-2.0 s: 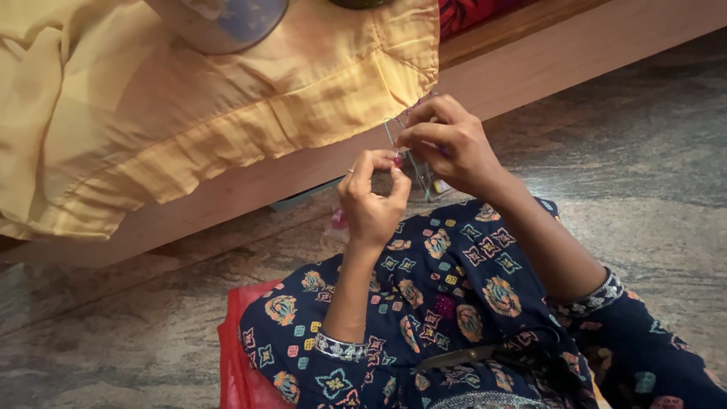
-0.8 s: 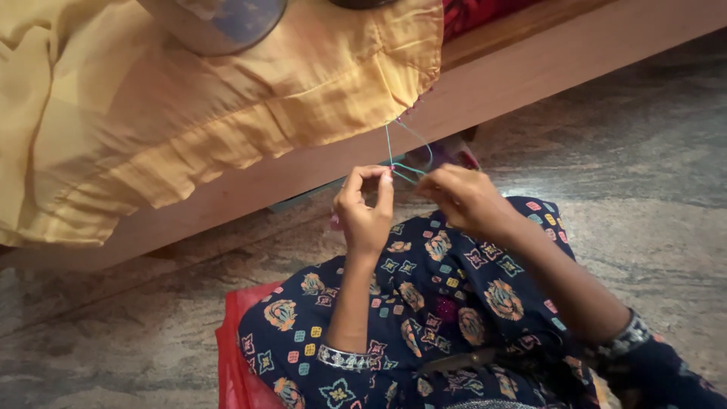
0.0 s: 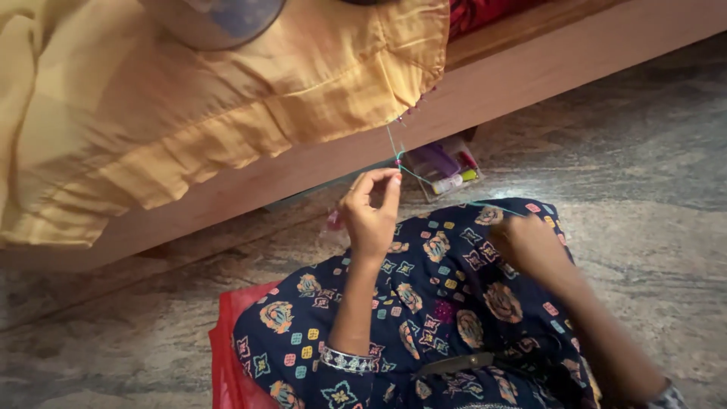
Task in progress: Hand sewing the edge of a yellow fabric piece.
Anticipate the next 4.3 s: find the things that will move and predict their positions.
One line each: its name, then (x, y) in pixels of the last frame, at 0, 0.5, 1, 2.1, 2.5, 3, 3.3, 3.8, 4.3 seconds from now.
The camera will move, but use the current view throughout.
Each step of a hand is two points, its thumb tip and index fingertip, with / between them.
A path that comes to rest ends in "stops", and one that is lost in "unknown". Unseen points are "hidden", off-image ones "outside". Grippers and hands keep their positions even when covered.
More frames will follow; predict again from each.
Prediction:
needle with teal thread: (423, 182) (408, 186) (415, 219) (392, 149) (397, 151) (383, 143) (391, 142) (395, 153) (394, 140)
left hand: (395, 176)/(393, 173) (389, 168)/(389, 167) (388, 141)/(391, 139) (376, 149)/(382, 151) (386, 144)/(387, 150) (369, 127)/(381, 143) (380, 134)/(383, 140) (386, 139)/(385, 133) (386, 136)/(389, 135)
right hand: (494, 238)/(498, 239) (427, 215)/(417, 206) (440, 265)/(431, 256) (402, 148)/(406, 139) (407, 153)/(408, 146) (408, 172)/(385, 152) (398, 139)/(403, 135) (404, 131)/(403, 124) (409, 144)/(399, 135)

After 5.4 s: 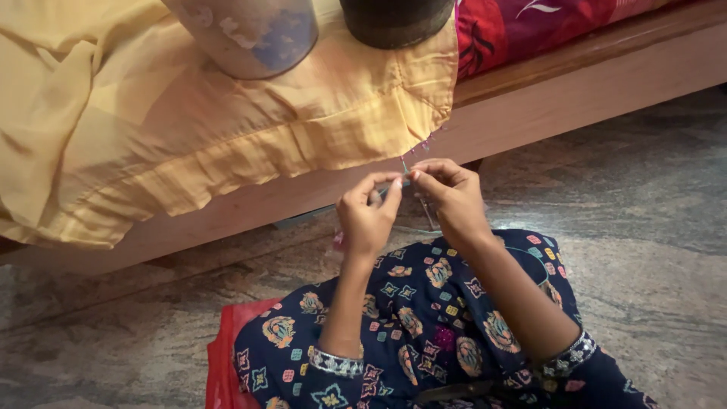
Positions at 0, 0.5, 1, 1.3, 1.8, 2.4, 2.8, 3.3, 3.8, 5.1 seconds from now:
needle with teal thread: (406, 180) (404, 174) (403, 175) (401, 173) (404, 164) (402, 169) (400, 165) (409, 182) (407, 182) (396, 179)
left hand: (398, 182)/(396, 173) (393, 182)/(391, 183) (393, 180)/(394, 189) (387, 157)/(409, 173) (382, 165)/(401, 173) (381, 154)/(396, 175) (384, 140)/(402, 164) (402, 168)/(402, 163) (401, 168)/(399, 163) (387, 190)/(386, 192)
right hand: (417, 173)/(414, 169) (420, 166)/(416, 169) (417, 177)/(420, 171) (419, 198)/(406, 183) (421, 173)/(420, 158) (418, 181)/(411, 171) (414, 193)/(402, 171) (415, 169)/(413, 167) (416, 172)/(414, 166) (410, 165)/(407, 169)

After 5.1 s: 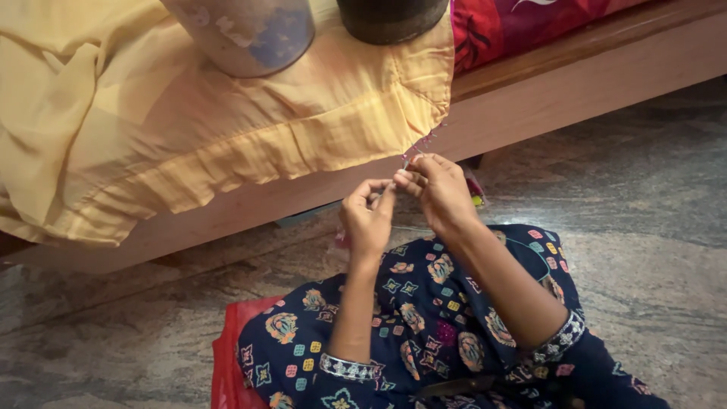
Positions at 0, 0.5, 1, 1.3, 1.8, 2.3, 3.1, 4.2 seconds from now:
needle with teal thread: (401, 173) (404, 168) (432, 187) (432, 185) (436, 187) (429, 195) (424, 194) (410, 255)
black-handled metal scissors: (479, 384) (479, 384) (479, 384) (464, 381) (484, 376) (521, 201) (511, 193) (490, 361)
left hand: (392, 184)/(391, 186) (389, 171)/(396, 173) (401, 164)/(403, 164) (397, 166)/(401, 164) (396, 166)/(400, 165) (393, 171)/(398, 169) (389, 172)/(392, 172) (370, 253)/(368, 241)
right hand: (416, 159)/(412, 162) (418, 157)/(416, 162) (443, 263)/(438, 264) (516, 398)/(505, 386) (534, 387)/(536, 381) (535, 251)/(557, 240) (509, 232)/(537, 219) (541, 385)/(528, 369)

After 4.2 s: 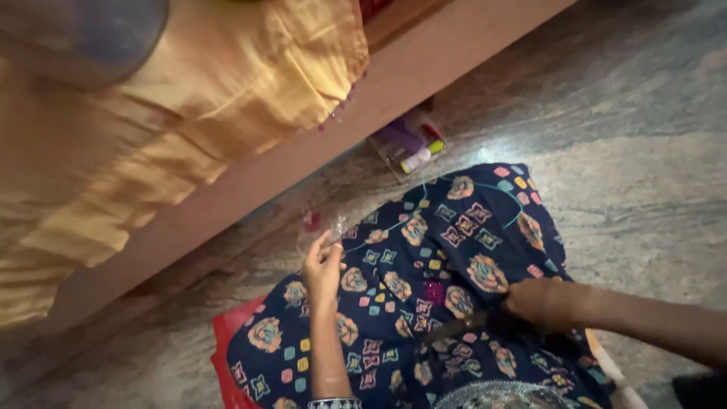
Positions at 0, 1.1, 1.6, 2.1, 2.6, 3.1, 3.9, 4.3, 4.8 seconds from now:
needle with teal thread: (381, 234) (414, 230) (361, 211) (360, 217) (354, 210) (336, 162) (324, 165) (326, 166) (322, 157)
black-handled metal scissors: (477, 322) (442, 321) stops
left hand: (338, 244)/(334, 232) (402, 238)/(402, 233) (351, 216)/(354, 208) (347, 221)/(350, 214) (360, 212)/(356, 209) (304, 151)/(301, 147) (302, 141)/(306, 158) (301, 141)/(306, 156) (308, 147)/(312, 161)
right hand: (535, 326)/(520, 313) (464, 191)/(454, 183) (372, 215)/(370, 209) (367, 221)/(371, 218) (359, 207)/(356, 203) (373, 136)/(365, 131) (325, 150)/(323, 146) stops

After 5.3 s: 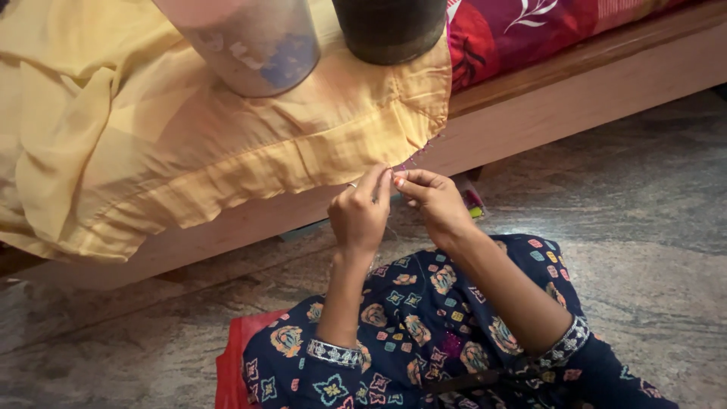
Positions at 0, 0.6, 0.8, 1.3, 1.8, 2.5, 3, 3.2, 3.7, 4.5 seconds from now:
needle with teal thread: (393, 187) (395, 181) (394, 179) (392, 178) (394, 181) (393, 180) (392, 177) (393, 187) (388, 185) (415, 189)
left hand: (386, 171)/(385, 167) (383, 170)/(380, 168) (383, 170)/(379, 168) (386, 171)/(382, 169) (385, 172)/(381, 169) (385, 172)/(381, 171) (386, 173)/(383, 171) (385, 173)/(382, 169) (379, 173)/(376, 169) (386, 199)/(396, 188)
right hand: (399, 181)/(395, 179) (405, 186)/(400, 185) (402, 185)/(397, 184) (398, 182)/(393, 181) (404, 188)/(398, 186) (401, 186)/(397, 183) (402, 178)/(412, 175) (401, 175)/(403, 168) (393, 153)/(390, 152) (467, 179)/(463, 181)

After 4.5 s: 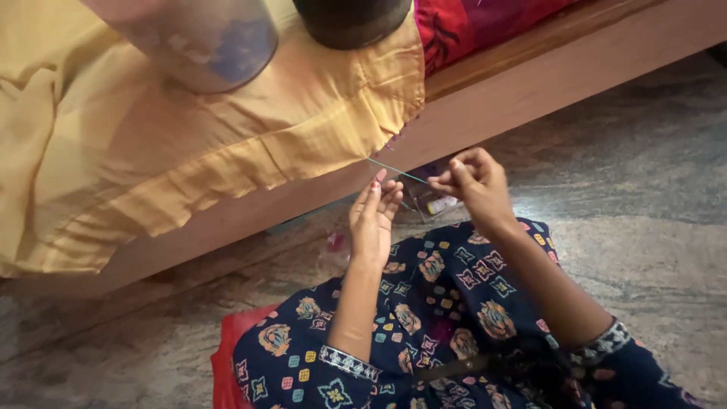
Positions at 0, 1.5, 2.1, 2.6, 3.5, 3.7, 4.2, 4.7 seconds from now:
needle with teal thread: (403, 173) (423, 175) (420, 177) (406, 160) (386, 170) (387, 169) (389, 172) (416, 206)
left hand: (374, 186)/(383, 173) (367, 166)/(370, 160) (371, 167)/(373, 163) (381, 190)/(378, 185) (390, 203)/(384, 204) (392, 205)/(385, 204) (394, 203)/(388, 198) (386, 201)/(384, 199)
right hand: (455, 160)/(452, 162) (609, 230)/(615, 236) (616, 253)/(623, 259) (504, 183)/(493, 171) (407, 178)/(397, 177) (404, 185)/(396, 183) (404, 221)/(398, 214) (514, 254)/(516, 255)

